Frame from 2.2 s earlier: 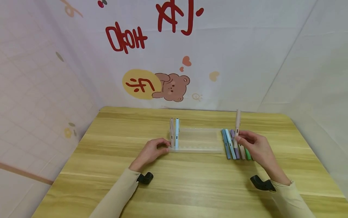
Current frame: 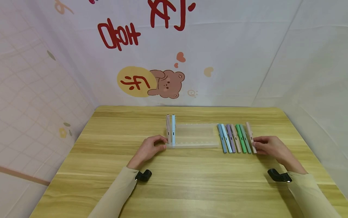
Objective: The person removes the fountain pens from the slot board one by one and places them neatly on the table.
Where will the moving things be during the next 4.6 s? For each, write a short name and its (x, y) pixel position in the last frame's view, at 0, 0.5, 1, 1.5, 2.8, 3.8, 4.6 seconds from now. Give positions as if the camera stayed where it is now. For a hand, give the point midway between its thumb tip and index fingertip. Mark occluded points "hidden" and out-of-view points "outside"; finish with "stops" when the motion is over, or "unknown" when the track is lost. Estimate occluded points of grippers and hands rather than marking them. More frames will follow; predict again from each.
right hand: (255, 143) (254, 143) (254, 143) (257, 141) (218, 135) (190, 137) (175, 136)

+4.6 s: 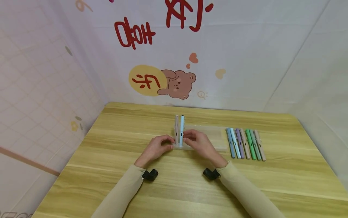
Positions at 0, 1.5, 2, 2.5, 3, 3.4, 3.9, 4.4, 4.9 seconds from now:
light blue fountain pen: (182, 130) (188, 125) (195, 127) (201, 127) (210, 126) (217, 128) (228, 128) (235, 129) (244, 130)
right hand: (183, 137) (186, 132) (193, 134) (200, 135) (208, 134) (215, 136) (227, 137) (234, 136) (244, 138)

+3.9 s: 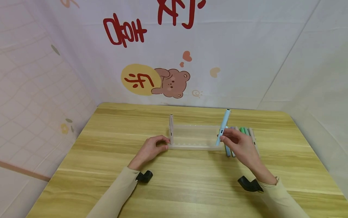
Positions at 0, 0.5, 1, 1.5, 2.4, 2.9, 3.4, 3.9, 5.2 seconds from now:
light blue fountain pen: (223, 127) (229, 128) (239, 128) (248, 132) (262, 133) (266, 137) (262, 141) (260, 143) (259, 145)
right hand: (222, 136) (229, 135) (238, 137) (247, 139) (264, 140) (269, 143) (266, 147) (265, 148) (260, 138)

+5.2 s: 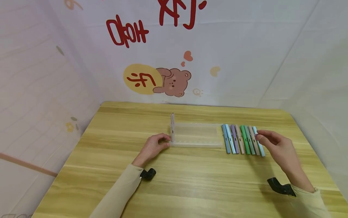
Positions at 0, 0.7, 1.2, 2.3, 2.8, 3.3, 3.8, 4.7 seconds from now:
pinkish beige fountain pen: (173, 128) (173, 128) (173, 128) (173, 128) (173, 129) (173, 128) (173, 127) (180, 123)
right hand: (260, 136) (215, 137) (192, 139) (174, 135) (174, 136) (172, 137) (173, 135) (179, 131)

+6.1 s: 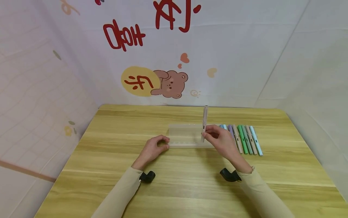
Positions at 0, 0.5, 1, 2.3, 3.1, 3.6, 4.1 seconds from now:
pinkish beige fountain pen: (204, 124) (215, 124) (229, 123) (257, 129) (268, 131) (268, 135) (265, 139)
right hand: (203, 133) (215, 133) (228, 132) (257, 137) (268, 139) (270, 143) (269, 145)

